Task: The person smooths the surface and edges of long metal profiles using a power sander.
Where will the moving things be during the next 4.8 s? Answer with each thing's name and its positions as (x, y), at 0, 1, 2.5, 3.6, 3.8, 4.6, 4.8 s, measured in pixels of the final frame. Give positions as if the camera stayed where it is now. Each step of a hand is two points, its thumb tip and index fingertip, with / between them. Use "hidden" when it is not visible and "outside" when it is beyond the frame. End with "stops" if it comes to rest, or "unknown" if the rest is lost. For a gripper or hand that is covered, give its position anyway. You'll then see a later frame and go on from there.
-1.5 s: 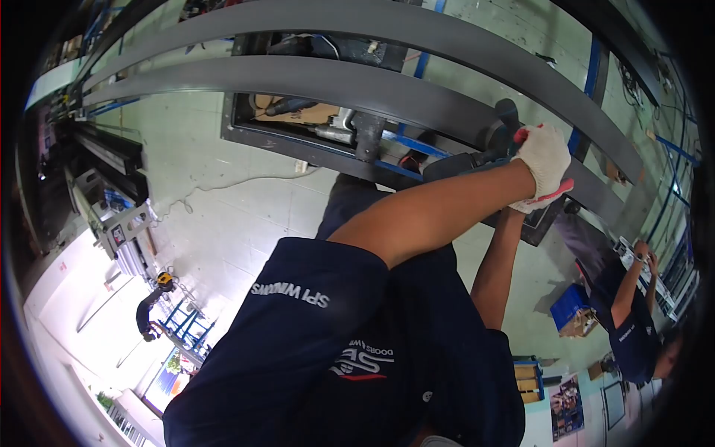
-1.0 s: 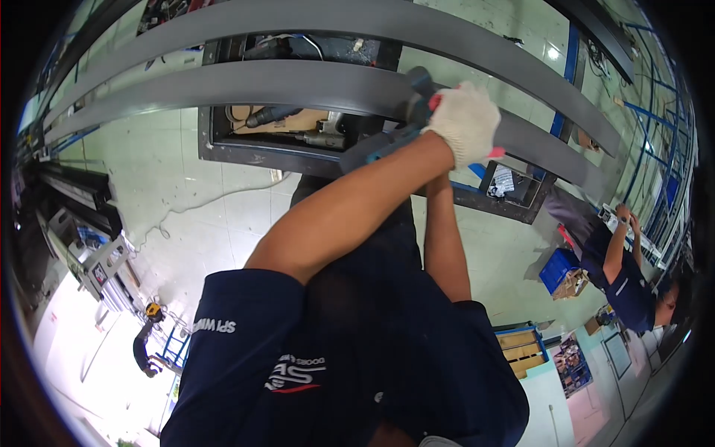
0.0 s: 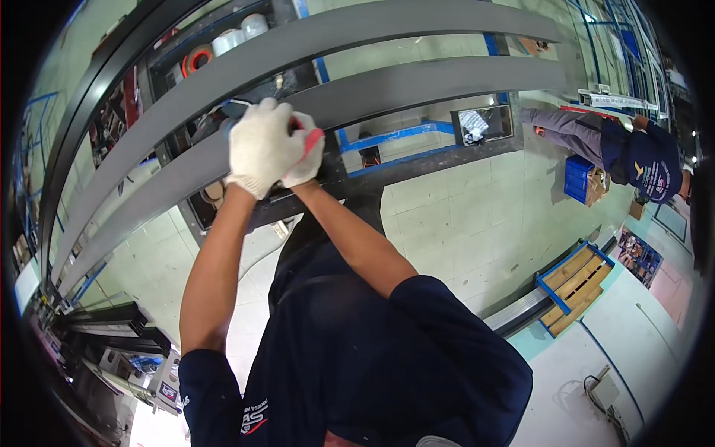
teal and black power sander: (259, 192) (463, 85) (532, 87) (371, 114) (450, 107) (509, 99) (449, 113)
left hand: (297, 131)/(284, 125) (531, 77)/(515, 69) (571, 61)/(564, 57) (382, 155)/(357, 135) (453, 148)/(432, 125) (503, 137)/(492, 109) (443, 158)/(422, 133)
right hand: (274, 130)/(282, 117) (492, 65)/(493, 64) (572, 59)/(563, 51) (342, 57)/(348, 57) (434, 53)/(443, 58) (510, 55)/(512, 64) (440, 55)/(440, 64)

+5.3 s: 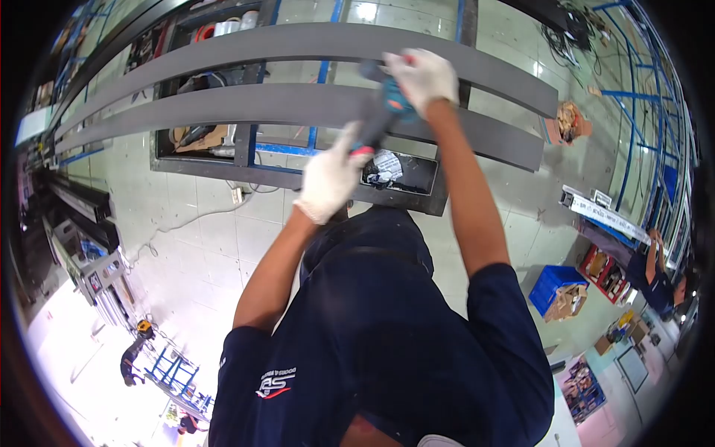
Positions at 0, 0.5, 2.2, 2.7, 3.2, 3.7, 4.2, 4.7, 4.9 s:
teal and black power sander: (382, 112) (426, 122) hidden (134, 134) (248, 134) (178, 141) (151, 140) (247, 134) (247, 136)
left hand: (368, 153)/(355, 123) (400, 159)/(395, 127) unknown
right hand: (388, 57)/(402, 66) (447, 70)/(459, 86) unknown

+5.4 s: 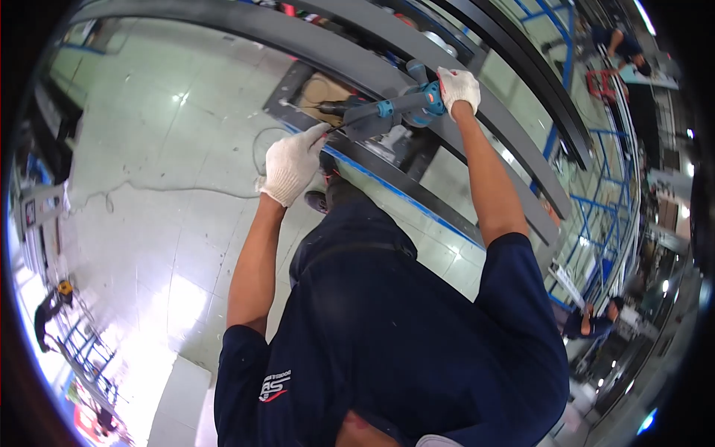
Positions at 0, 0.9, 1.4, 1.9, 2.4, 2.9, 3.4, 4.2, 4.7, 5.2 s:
teal and black power sander: (400, 107) (217, 20) (242, 26) (300, 55) (189, 20) (301, 47) (227, 22) (282, 41) (206, 18) (197, 15)
left hand: (323, 139)/(325, 129) (193, 48)/(177, 47) (221, 56)/(213, 43) (263, 78)/(259, 63) (173, 45)/(168, 43) (265, 76)/(262, 68) (200, 57)/(202, 36) (249, 73)/(255, 50) (180, 53)/(182, 34) (179, 46)/(178, 33)
right hand: (440, 68)/(446, 75) outside outside (326, 14)/(341, 24) outside (324, 9)/(339, 21) outside outside/(316, 15) outside outside

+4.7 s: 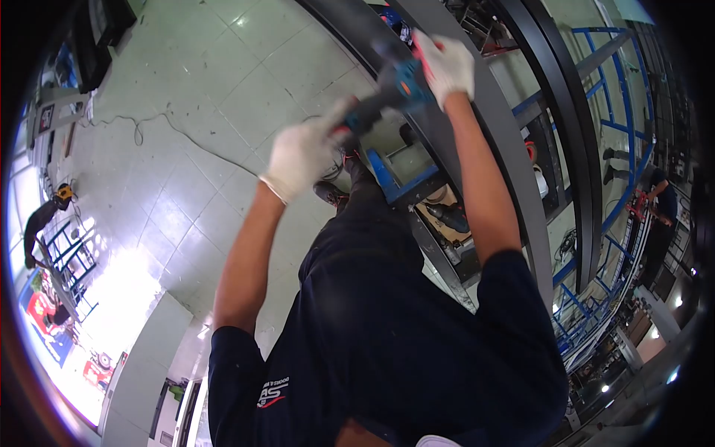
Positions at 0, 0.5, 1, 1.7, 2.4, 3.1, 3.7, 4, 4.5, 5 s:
teal and black power sander: (389, 95) (377, 75) (459, 209) outside (403, 98) (351, 25) outside (393, 80) (330, 46) (327, 12)
left hand: (342, 135)/(350, 98) (344, 124)/(344, 91) (418, 228)/(435, 202) (272, 30)/(267, 0) (371, 139)/(370, 105) (361, 49)/(339, 28) (304, 5)/outside (413, 111)/(401, 73) (363, 5)/outside outside
right hand: (416, 34)/(422, 53) (392, 11)/(407, 30) (502, 170)/(499, 187) outside (417, 63)/(436, 74) outside outside (421, 57)/(423, 63) (383, 4)/(386, 15) (472, 146)/(477, 151)

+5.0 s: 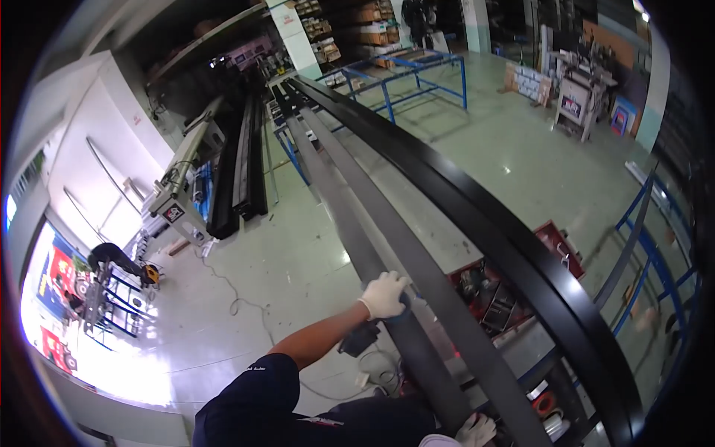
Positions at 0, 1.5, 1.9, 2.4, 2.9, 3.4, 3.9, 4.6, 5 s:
teal and black power sander: (372, 324) (416, 360) (396, 371) (390, 348) (441, 384) (376, 321) (426, 389) (415, 390) (386, 376)
left hand: (400, 304)/(405, 283) (441, 339)/(442, 328) (429, 352)/(430, 341) (424, 329)/(426, 315) (464, 412)/(474, 404) (407, 299)/(404, 288) (451, 413)/(462, 400) (446, 407)/(455, 393) (431, 360)/(440, 349)

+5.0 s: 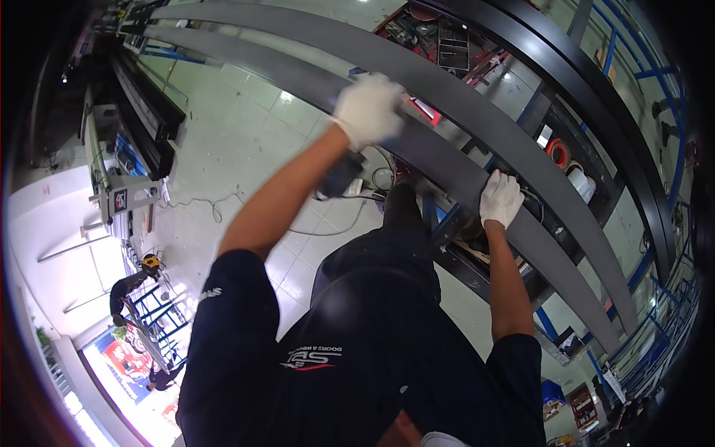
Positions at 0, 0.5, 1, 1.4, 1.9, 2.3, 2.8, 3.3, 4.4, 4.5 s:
teal and black power sander: (349, 162) (356, 174) (308, 131) (393, 155) (321, 126) (303, 115) (402, 161) (439, 164) (342, 141) (346, 145)
left hand: (390, 116)/(396, 99) (405, 127)/(407, 109) (333, 89)/(330, 78) (440, 154)/(439, 138) (354, 83)/(355, 67) (331, 68)/(328, 52) (461, 169)/(460, 148) (493, 187)/(492, 173) (387, 99)/(393, 88) (398, 107)/(407, 96)
right hand: (495, 173)/(497, 180) (496, 172)/(498, 179) (496, 171)/(498, 177) (496, 171)/(499, 178) (496, 172)/(499, 179) (496, 171)/(498, 178) (500, 172)/(500, 180) (521, 182)/(510, 184) (505, 168)/(505, 181) (498, 168)/(501, 178)

